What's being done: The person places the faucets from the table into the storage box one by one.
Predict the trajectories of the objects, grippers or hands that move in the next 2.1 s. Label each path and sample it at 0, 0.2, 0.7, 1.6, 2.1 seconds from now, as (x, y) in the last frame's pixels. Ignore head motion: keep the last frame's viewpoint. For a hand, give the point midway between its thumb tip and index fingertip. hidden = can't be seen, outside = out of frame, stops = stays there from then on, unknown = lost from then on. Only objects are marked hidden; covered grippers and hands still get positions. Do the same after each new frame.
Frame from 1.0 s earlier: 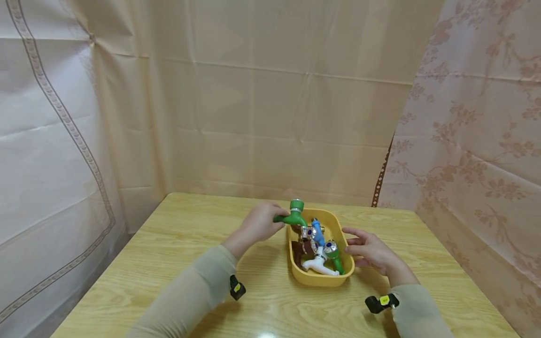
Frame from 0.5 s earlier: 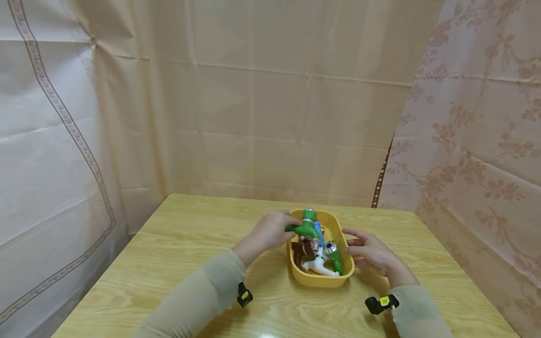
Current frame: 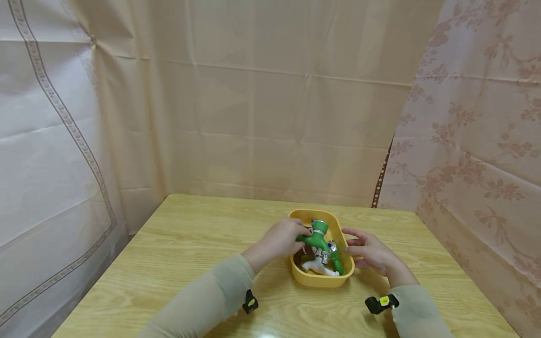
green faucet: (317, 238) (320, 242) (324, 247) (320, 260) (318, 260)
left hand: (308, 241) (311, 243) (315, 248) (313, 253) (302, 232)

